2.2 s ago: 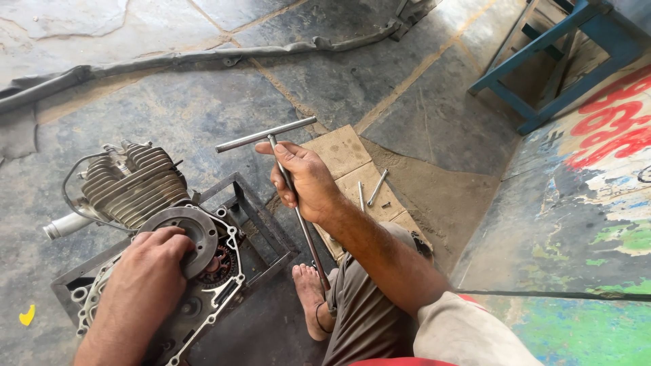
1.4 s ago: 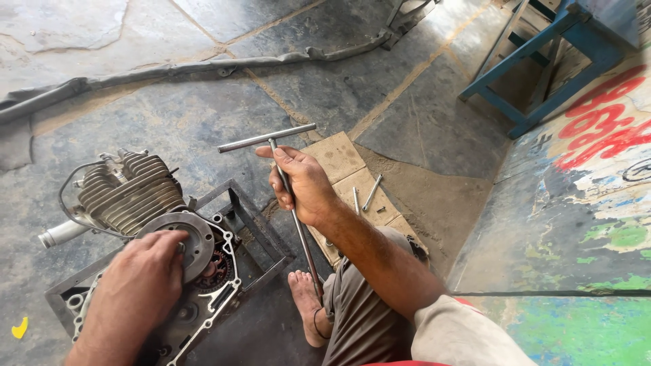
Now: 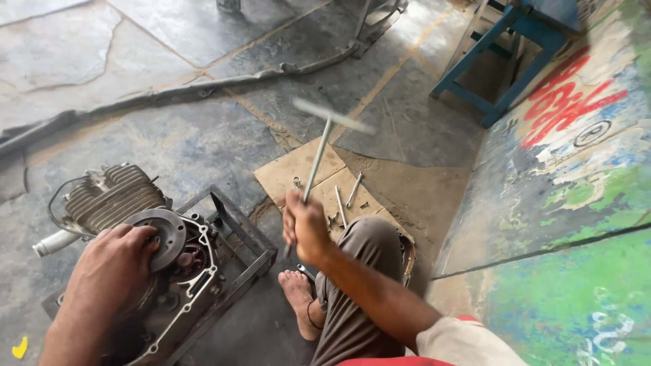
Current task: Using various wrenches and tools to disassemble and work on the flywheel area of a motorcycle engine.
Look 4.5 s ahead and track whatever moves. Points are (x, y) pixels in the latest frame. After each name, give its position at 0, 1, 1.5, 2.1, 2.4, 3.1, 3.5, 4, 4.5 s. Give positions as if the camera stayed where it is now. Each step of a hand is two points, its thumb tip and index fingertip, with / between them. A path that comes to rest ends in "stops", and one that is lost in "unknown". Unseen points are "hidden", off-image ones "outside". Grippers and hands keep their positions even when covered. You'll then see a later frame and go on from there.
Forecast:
steel T-handle socket wrench: (311, 177) (237, 207) (225, 236) (301, 105) (351, 124) (298, 98) (222, 164) (266, 122) (302, 113)
left hand: (153, 246)/(155, 234) (148, 252)/(125, 257) (154, 261)/(129, 264) (110, 283)/(94, 277) (91, 297)/(90, 285) (129, 273)/(114, 259) (140, 280)/(129, 263) (144, 282)/(132, 266) (147, 289)/(140, 270)
right hand: (292, 190)/(280, 200) (249, 228)/(239, 219) (241, 256)/(231, 255) (307, 117)/(293, 100) (351, 125)/(346, 127) (319, 119)/(318, 120) (247, 180)/(258, 183) (275, 149)/(281, 165) (288, 126)/(285, 147)

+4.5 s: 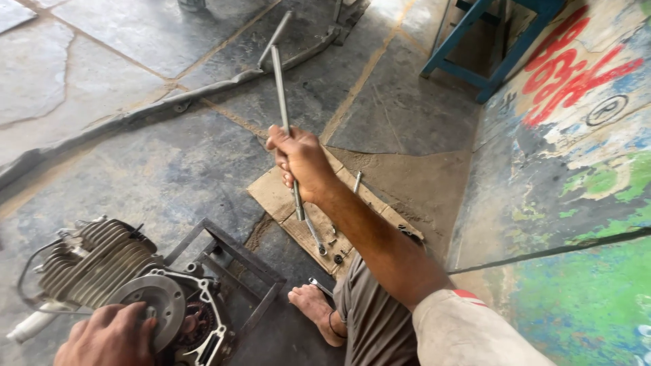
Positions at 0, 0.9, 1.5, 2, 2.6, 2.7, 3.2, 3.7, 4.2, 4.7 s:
steel T-handle socket wrench: (284, 114) (278, 122) (217, 175) (188, 169) (219, 252) (218, 268) (235, 278) (239, 277) (239, 278) (246, 278)
left hand: (151, 326)/(139, 307) (149, 315)/(128, 312) (133, 331)/(127, 311) (149, 320)/(143, 301) (147, 316)/(129, 307) (145, 322)/(127, 311) (142, 327)/(134, 312) (145, 326)/(133, 314) (148, 324)/(119, 330) (153, 323)/(128, 317)
right hand: (270, 130)/(270, 154) (282, 135)/(277, 143) (232, 193)/(230, 200) (209, 206)/(208, 220) (221, 249)/(229, 269) (219, 265)/(231, 286) (234, 270)/(238, 291) (236, 270)/(237, 294) (232, 273)/(234, 293) (236, 268)/(236, 289)

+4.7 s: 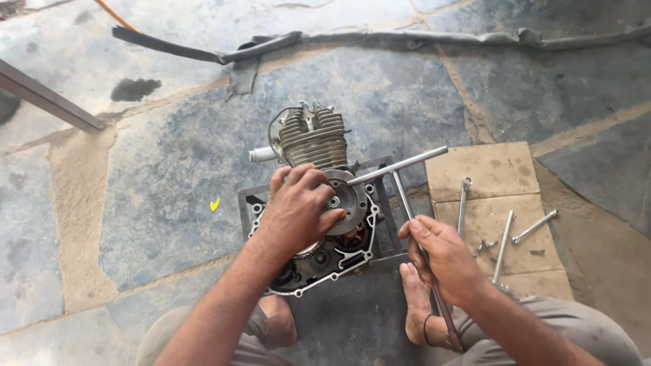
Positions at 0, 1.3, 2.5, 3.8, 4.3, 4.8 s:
steel T-handle socket wrench: (418, 236) (413, 222) (410, 221) (410, 200) (408, 223) (402, 229)
left hand: (339, 213)/(327, 196) (325, 215)/(314, 200) (319, 215)/(309, 201) (328, 204)/(324, 194) (328, 210)/(331, 193) (330, 211)/(327, 196)
right hand: (416, 222)/(403, 237) (405, 222)/(402, 227) (404, 215)/(397, 196) (405, 202)/(396, 170) (398, 217)/(397, 183) (393, 224)/(394, 189)

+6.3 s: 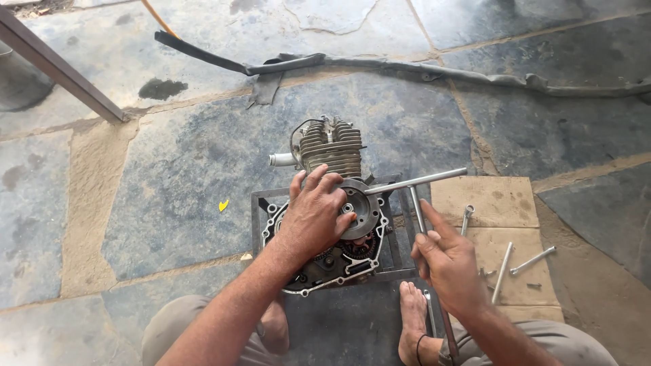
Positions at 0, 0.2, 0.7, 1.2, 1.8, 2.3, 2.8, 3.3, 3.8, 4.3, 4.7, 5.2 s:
steel T-handle socket wrench: (429, 252) (425, 252) (423, 251) (424, 252) (423, 255) (424, 255) (423, 254) (426, 255) (419, 239) (420, 243) stops
left hand: (350, 218)/(340, 201) (348, 217)/(343, 202) (347, 216)/(342, 202) (340, 217)/(346, 197) (348, 218)/(337, 204) (350, 216)/(340, 202) (344, 215)/(338, 200) (348, 217)/(339, 201) (336, 222)/(343, 201) (332, 221)/(328, 206) (335, 224)/(326, 210) (341, 218)/(341, 201)
right hand: (419, 238)/(422, 203) (414, 239)/(417, 205) (413, 239)/(414, 205) (411, 239)/(413, 206) (409, 241)/(412, 208) (409, 240)/(412, 207) stops

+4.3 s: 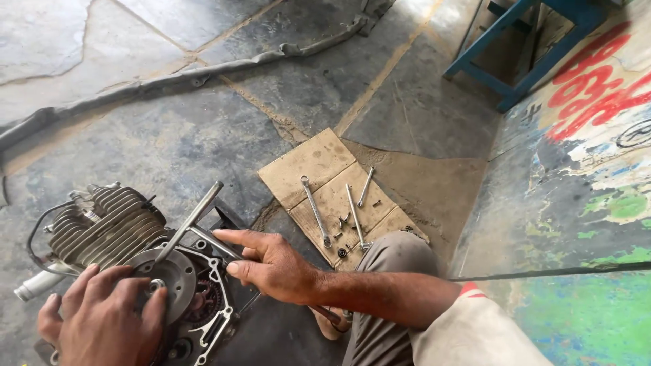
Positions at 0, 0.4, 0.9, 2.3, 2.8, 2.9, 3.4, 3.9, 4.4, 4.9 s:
steel T-handle socket wrench: (245, 264) (241, 266) (245, 268) (233, 259) (234, 260) (235, 261) (243, 265) stops
left hand: (158, 300)/(141, 287) (161, 302)/(139, 296) (153, 299)/(140, 281) (138, 301)/(122, 263) (139, 303)/(140, 266) (137, 301)/(138, 269) (150, 303)/(143, 282) (144, 306)/(142, 275) (160, 302)/(136, 290) (157, 307)/(130, 289)

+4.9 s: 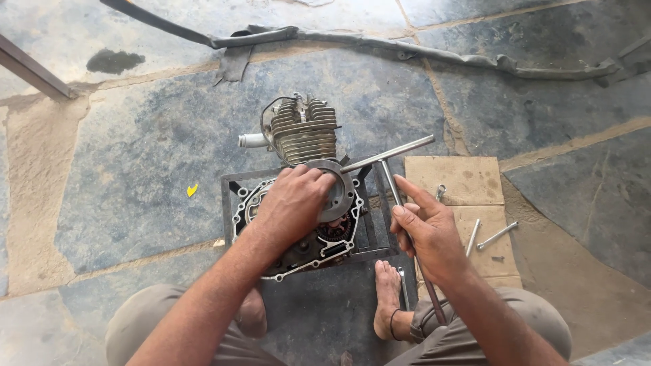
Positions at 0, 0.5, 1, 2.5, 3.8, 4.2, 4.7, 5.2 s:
steel T-handle socket wrench: (407, 224) (407, 226) (409, 224) (414, 199) (398, 222) (399, 224) (398, 223) (400, 218)
left hand: (331, 209)/(325, 185) (330, 199)/(313, 188) (324, 198)/(309, 192) (326, 207)/(335, 196) (324, 204)/(307, 198) (311, 209)/(308, 190) (319, 208)/(307, 198) (315, 208)/(322, 193)
right hand: (394, 212)/(394, 181) (395, 212)/(392, 181) (397, 210)/(395, 179) (407, 188)/(405, 157) (393, 217)/(387, 192) (394, 216)/(386, 192) (395, 214)/(388, 191) (397, 209)/(391, 185)

